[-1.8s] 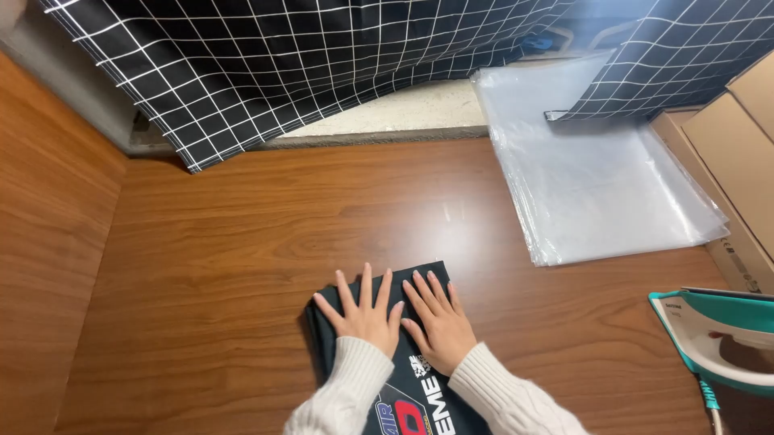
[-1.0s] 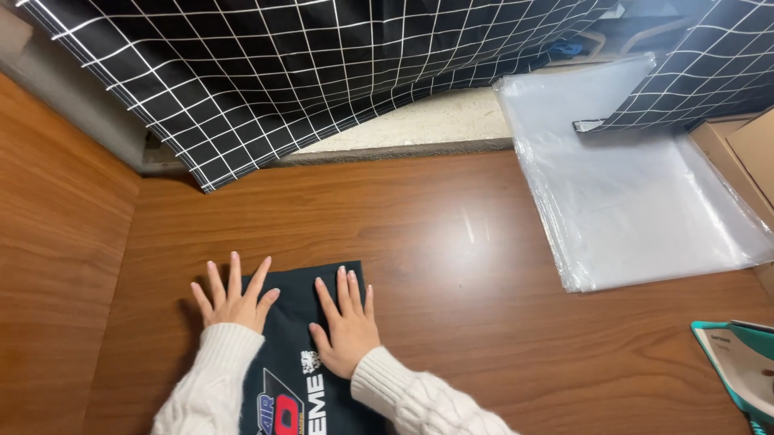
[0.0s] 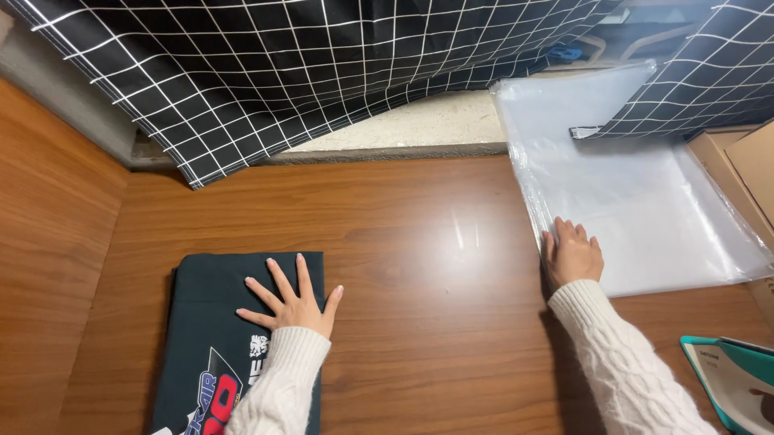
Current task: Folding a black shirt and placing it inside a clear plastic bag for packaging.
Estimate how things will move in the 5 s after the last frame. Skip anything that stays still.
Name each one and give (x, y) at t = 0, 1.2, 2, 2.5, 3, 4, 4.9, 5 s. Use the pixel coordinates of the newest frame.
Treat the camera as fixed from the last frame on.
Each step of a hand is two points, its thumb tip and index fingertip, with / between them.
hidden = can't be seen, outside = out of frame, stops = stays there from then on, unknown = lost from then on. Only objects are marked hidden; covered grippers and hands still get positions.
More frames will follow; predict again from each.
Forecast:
clear plastic zip bag: (626, 188) (624, 191) (615, 188) (564, 221) (472, 262) (443, 295) (461, 256) (463, 248)
left hand: (337, 292)/(299, 259) (334, 290)/(297, 257) (324, 282)/(290, 252) (328, 274)/(319, 252) (300, 258)/(332, 268) (379, 351)/(377, 348) (340, 319)/(340, 324) (349, 325)/(349, 328)
right hand: (545, 234)/(556, 221) (561, 227)/(567, 229) (548, 193)/(549, 167) (502, 234)/(485, 213) (493, 317)/(459, 324) (475, 286)/(499, 253) (442, 312)/(450, 265) (447, 302)/(456, 255)

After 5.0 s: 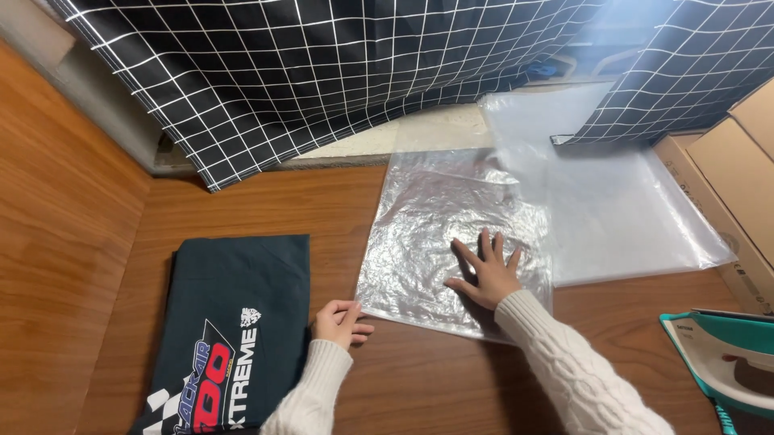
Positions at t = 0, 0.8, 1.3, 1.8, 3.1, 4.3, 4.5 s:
left hand: (359, 304)/(358, 308) (375, 316)/(376, 326) (371, 320)/(373, 325) (375, 322)/(376, 325) (393, 320)/(392, 340) (395, 322)/(395, 344) (398, 322)/(397, 346)
right hand: (446, 282)/(454, 241) (379, 320)/(377, 331) (383, 322)/(385, 335) (388, 322)/(389, 333) (399, 318)/(399, 336) (399, 323)/(400, 343) (402, 323)/(406, 343)

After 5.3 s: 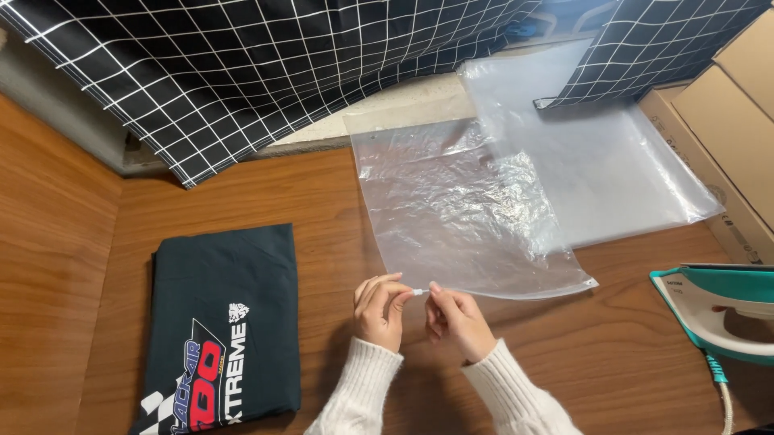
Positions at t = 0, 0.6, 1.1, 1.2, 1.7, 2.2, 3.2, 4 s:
clear plastic zip bag: (457, 203) (453, 210) (463, 219) (462, 217) (466, 219) (464, 216) stops
left hand: (405, 290)/(407, 296) (399, 292)/(404, 299) (423, 322)/(426, 342) (427, 325)/(430, 347) (436, 337)/(436, 359) (433, 336)/(433, 355) (429, 334)/(439, 351) (421, 323)/(427, 344)
right hand: (431, 286)/(437, 323) (415, 302)/(415, 295) (447, 336)/(449, 325) (463, 338)/(464, 336) (451, 338)/(457, 365) (442, 335)/(442, 351) (441, 338)/(442, 348) (449, 326)/(448, 338)

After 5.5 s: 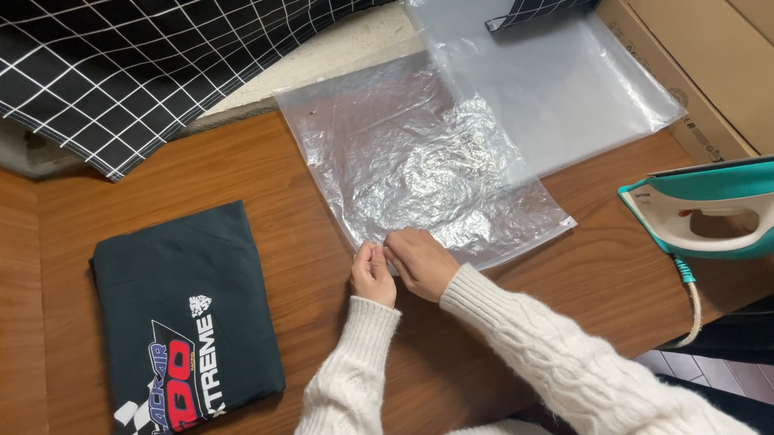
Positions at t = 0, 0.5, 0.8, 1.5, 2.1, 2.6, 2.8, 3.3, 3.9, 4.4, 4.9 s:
left hand: (376, 249)/(386, 260) (376, 252)/(386, 261) (370, 249)/(385, 266) (371, 253)/(379, 272) (374, 258)/(385, 274) (375, 267)/(384, 283) (389, 284)/(393, 295) (387, 291)/(395, 315) (387, 302)/(393, 316) (389, 301)/(398, 315) (390, 299)/(400, 321)
right hand: (386, 254)/(392, 257) (385, 259)/(391, 267) (384, 260)/(392, 265) (381, 267)/(387, 264) (385, 272)/(390, 275) (419, 282)/(409, 319) (410, 284)/(403, 305) (404, 288)/(412, 317) (396, 295)/(392, 306) (396, 300)/(402, 325) (403, 290)/(404, 313)

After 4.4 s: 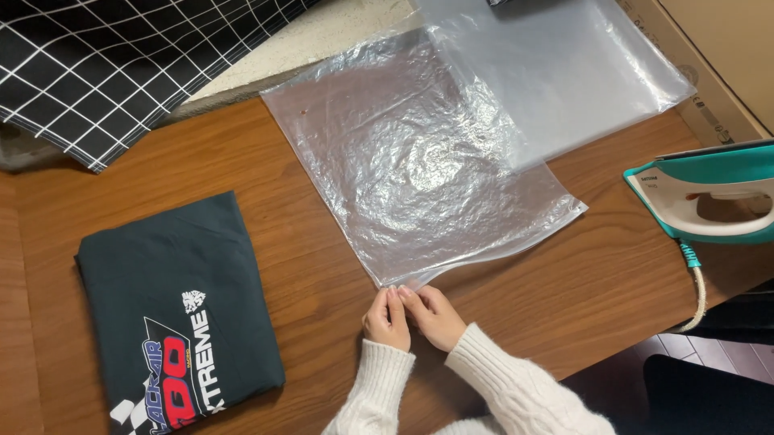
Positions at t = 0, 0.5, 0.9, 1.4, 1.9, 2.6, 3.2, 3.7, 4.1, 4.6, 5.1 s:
left hand: (391, 292)/(400, 306) (392, 290)/(403, 312) (388, 294)/(396, 310) (396, 293)/(408, 309) (398, 292)/(407, 315) (397, 297)/(408, 310) (405, 304)/(408, 322) (406, 311)/(404, 329) (405, 312)/(402, 330) (402, 309)/(405, 325) (399, 305)/(406, 323)
right hand: (399, 291)/(405, 316) (405, 280)/(407, 303) (410, 277)/(409, 305) (403, 298)/(404, 316) (405, 292)/(408, 306) (418, 292)/(418, 311) (415, 318)/(420, 305) (413, 320)/(424, 316) (411, 320)/(421, 313) (410, 320)/(424, 310) (410, 309)/(419, 327)

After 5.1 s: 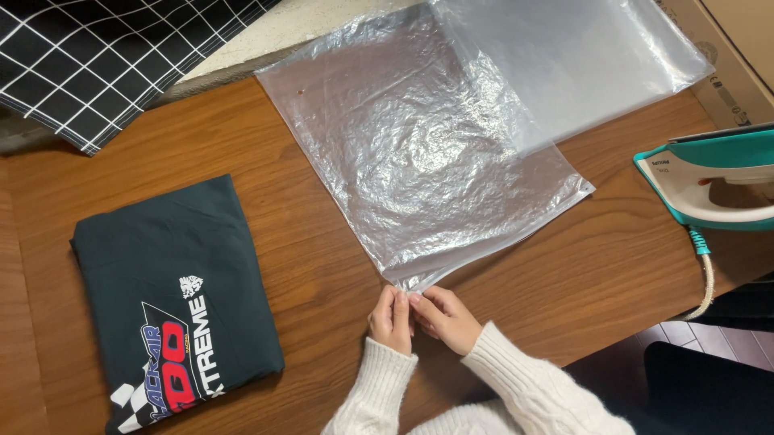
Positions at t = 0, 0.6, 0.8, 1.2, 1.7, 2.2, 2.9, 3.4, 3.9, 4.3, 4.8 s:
clear plastic zip bag: (414, 138) (414, 139) (412, 141) (410, 142) (397, 146) (384, 153) (377, 168) (371, 169) (370, 182) stops
left hand: (400, 293)/(407, 311) (403, 294)/(414, 316) (403, 295)/(405, 321) (390, 293)/(393, 320) (346, 291)/(349, 320) (299, 287)/(303, 316) (381, 279)/(396, 295) (371, 282)/(388, 297) (344, 312)/(336, 336) (351, 316)/(343, 295) (346, 297)/(325, 316)
right hand: (412, 297)/(420, 315) (411, 291)/(411, 312) (418, 281)/(434, 302) (423, 276)/(441, 305) (449, 257)/(462, 287) (497, 246)/(508, 272) (456, 282)/(463, 310) (493, 263)/(510, 288) (509, 228)/(491, 244) (466, 112)/(433, 147) (449, 105)/(436, 70)

